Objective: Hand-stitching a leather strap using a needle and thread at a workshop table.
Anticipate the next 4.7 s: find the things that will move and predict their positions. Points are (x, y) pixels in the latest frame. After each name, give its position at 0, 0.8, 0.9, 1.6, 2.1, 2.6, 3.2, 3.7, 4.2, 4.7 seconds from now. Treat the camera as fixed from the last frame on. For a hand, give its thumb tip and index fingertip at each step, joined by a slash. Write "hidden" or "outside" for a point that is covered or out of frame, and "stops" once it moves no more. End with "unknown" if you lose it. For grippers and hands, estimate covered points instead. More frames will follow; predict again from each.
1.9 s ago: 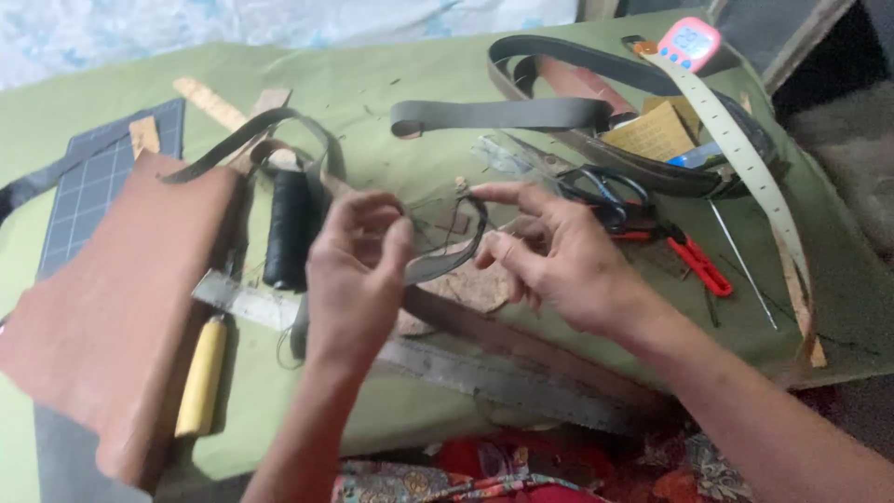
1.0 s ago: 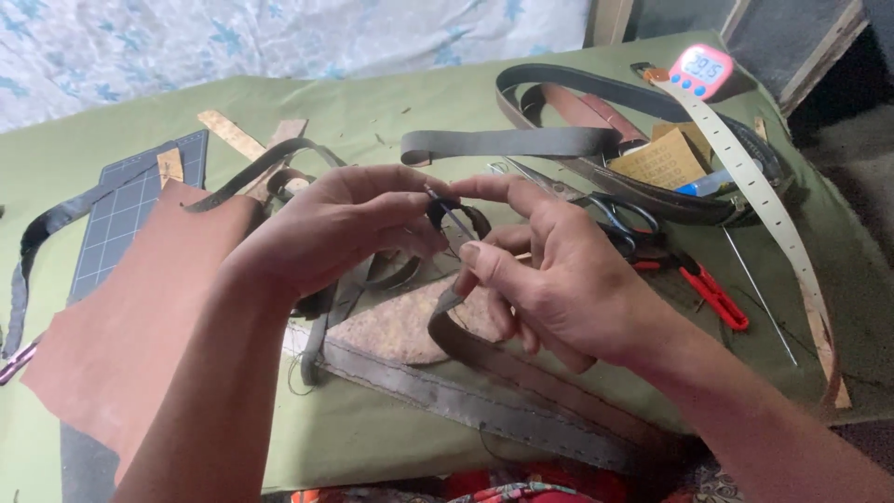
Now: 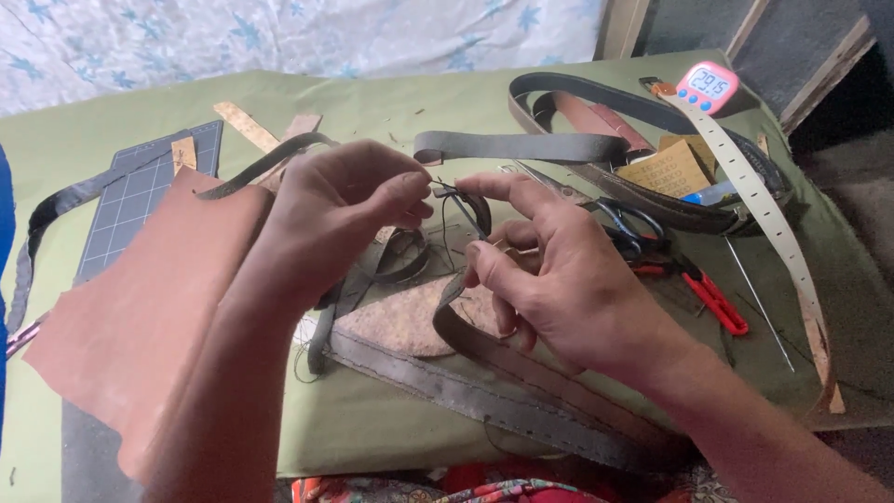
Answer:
dark leather strap: (450, 293) (428, 298) (423, 298) (424, 294) (425, 295) stops
wooden-handled stitching awl: (510, 254) (485, 269) (481, 271) (479, 270) (482, 273) (482, 275) (484, 279) (485, 281) (496, 291) (500, 298)
black stitching thread: (443, 217) (426, 233) (417, 233) (417, 229) (417, 231) (416, 234) (420, 235) (423, 237) (429, 238) (431, 243)
left hand: (425, 186)/(431, 184) (366, 220)/(367, 198) (395, 218)/(397, 195) (406, 219)/(412, 219) (399, 216)/(400, 206) (393, 200)/(391, 193) (395, 214)/(402, 207) (399, 224)/(409, 221) (417, 213)/(420, 209) (405, 224)/(409, 219)
right hand: (467, 251)/(452, 188) (453, 272)/(435, 210) (445, 277)/(425, 211) (446, 280)/(426, 210) (449, 287)/(445, 224) (449, 290)/(443, 226) (451, 281)/(435, 229) (448, 276)/(436, 226) (460, 276)/(441, 228) (462, 285)/(436, 232)

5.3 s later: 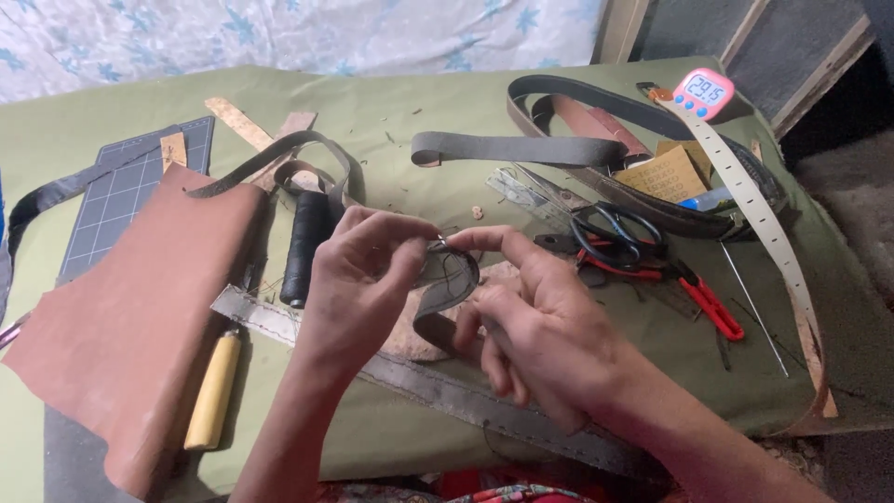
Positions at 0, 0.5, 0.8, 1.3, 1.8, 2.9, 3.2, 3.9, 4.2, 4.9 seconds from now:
wooden-handled stitching awl: (522, 358) (520, 371) (521, 364) (514, 326) (507, 321) (508, 295) (512, 312) (526, 360) (525, 368) (501, 338)
black stitching thread: (446, 261) (448, 274) (456, 264) (458, 246) (451, 249) (446, 251) (449, 253) (459, 265) (454, 271) (449, 250)
left hand: (423, 238)/(440, 236) (435, 261)/(438, 262) (443, 243)/(442, 242) (440, 221)/(448, 227) (433, 223)/(439, 228) (417, 222)/(435, 229) (430, 238)/(444, 233) (455, 255)/(457, 239) (449, 256)/(448, 248) (434, 236)/(430, 233)
right hand: (479, 299)/(444, 245) (480, 315)/(439, 262) (486, 304)/(446, 242) (491, 291)/(463, 229) (487, 297)/(448, 234) (475, 292)/(447, 231) (481, 294)/(454, 232) (485, 299)/(459, 247) (477, 297)/(454, 253) (469, 295)/(453, 237)

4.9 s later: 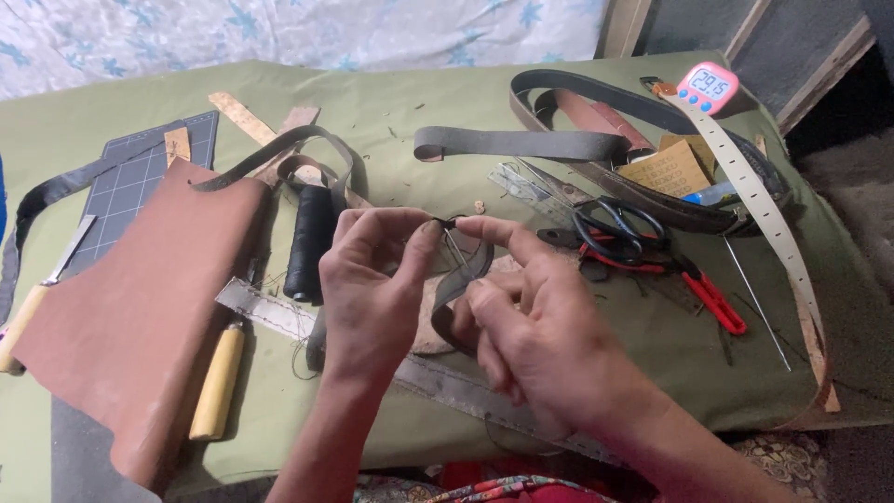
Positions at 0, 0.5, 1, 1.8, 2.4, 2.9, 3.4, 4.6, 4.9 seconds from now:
dark leather strap: (455, 286) (443, 298) (444, 305) (449, 287) (445, 289) (446, 288) (456, 290) (456, 285) (448, 294)
wooden-handled stitching awl: (503, 328) (510, 337) (540, 330) (513, 322) (531, 332) (534, 325) (513, 334) stops
black stitching thread: (451, 242) (447, 239) (454, 228) (458, 220) (458, 219) (454, 223) (453, 216) (461, 223) (451, 211)
right hand: (471, 286)/(455, 228) (480, 282)/(449, 223) (491, 273)/(508, 284) (478, 301)/(449, 240) (492, 282)/(457, 236) (491, 279)/(452, 242) (470, 287)/(442, 227) (473, 298)/(459, 233) (471, 275)/(446, 220)

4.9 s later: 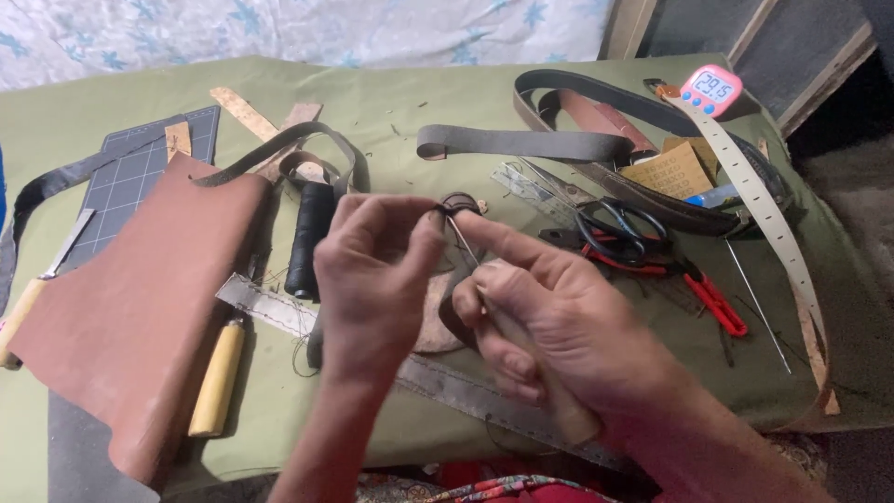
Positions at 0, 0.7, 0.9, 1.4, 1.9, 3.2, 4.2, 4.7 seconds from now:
dark leather strap: (453, 293) (470, 270) (468, 273) (460, 280) (478, 257) (473, 250) (470, 252) (461, 250)
wooden-handled stitching awl: (520, 335) (513, 333) (513, 305) (505, 294) (504, 307) (503, 287) (502, 288) (497, 294)
black stitching thread: (457, 211) (443, 204) (446, 208) (443, 233) (459, 236) (446, 230) stops
left hand: (436, 217)/(438, 211) (406, 209)/(410, 189) (421, 205)/(422, 202) (440, 223)/(431, 206) (456, 229)/(451, 228) (418, 202)/(420, 214) (436, 222)/(429, 218) (417, 216)/(420, 220)
right hand: (477, 275)/(451, 219) (469, 279)/(456, 202) (470, 282)/(453, 206) (465, 291)/(462, 195) (474, 279)/(455, 214) (461, 288)/(455, 186) (462, 288)/(449, 198) (444, 288)/(425, 201)

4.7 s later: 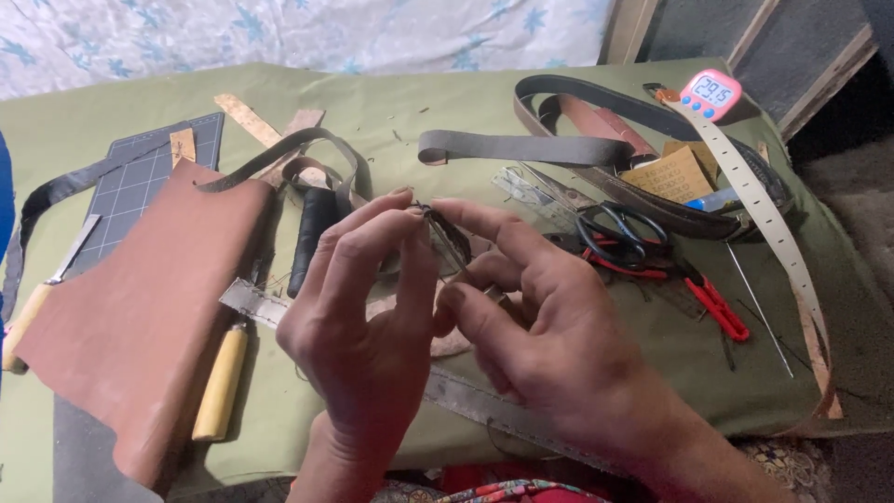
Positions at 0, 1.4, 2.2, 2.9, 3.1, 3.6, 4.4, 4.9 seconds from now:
dark leather strap: (461, 254) (482, 244) (480, 259) (481, 257) (483, 254) (487, 255) (475, 262) (478, 268)
wooden-handled stitching awl: (497, 298) (498, 288) (511, 290) (512, 286) (514, 292) (507, 286) (496, 298) (499, 301)
black stitching thread: (443, 238) (464, 238) (460, 245) (459, 235) (455, 235) (475, 239) (465, 243) (449, 239)
left hand: (417, 221)/(421, 225) (460, 249)/(449, 236) (442, 215)/(445, 219) (434, 205)/(436, 217) (429, 210)/(433, 211) (465, 227)/(464, 223) (444, 236)/(450, 231) (422, 210)/(423, 209)
right hand: (445, 292)/(425, 207) (453, 285)/(457, 224) (478, 283)/(469, 219) (483, 279)/(461, 213) (482, 276)/(461, 213) (475, 269)/(467, 208) (462, 294)/(456, 205) (469, 296)/(460, 214)

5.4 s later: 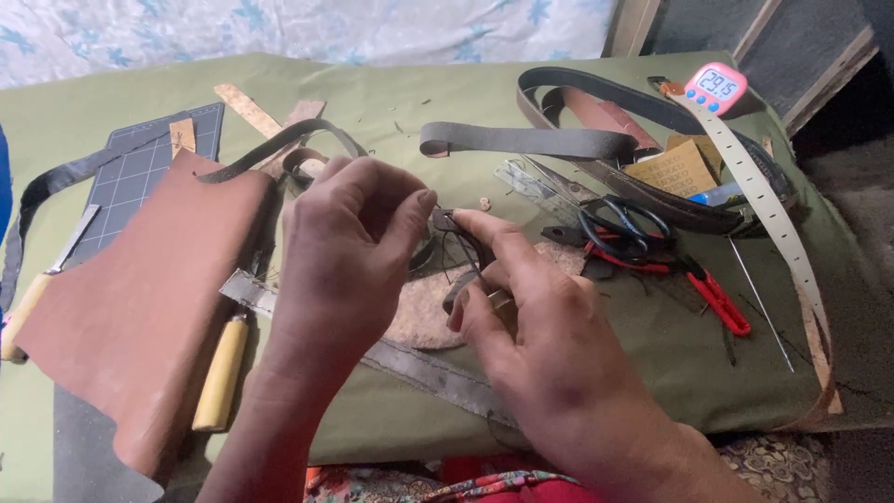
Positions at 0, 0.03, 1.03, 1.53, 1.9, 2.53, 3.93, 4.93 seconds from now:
dark leather strap: (471, 272) (471, 272) (465, 278) (471, 272) (477, 262) (461, 283) (461, 299) (457, 300)
wooden-handled stitching awl: (497, 298) (497, 297) (496, 299) (500, 315) (495, 316) (499, 328) (510, 344) (546, 372)
black stitching thread: (444, 238) (444, 237) (440, 243) (452, 248) (454, 243) (463, 248) (463, 244) hidden
left hand: (429, 195)/(428, 203) (429, 197)/(429, 204) (415, 240)/(429, 239) (448, 241)/(439, 228) (427, 236)/(430, 231) (447, 240)/(449, 222) (454, 264)/(458, 265) (443, 265)/(445, 266)
right hand: (468, 293)/(452, 212) (467, 294)/(453, 212) (465, 288)/(453, 218) (465, 289)/(441, 227) (464, 286)/(463, 207) (471, 299)/(459, 231) (469, 329)/(461, 256) (493, 307)/(485, 291)

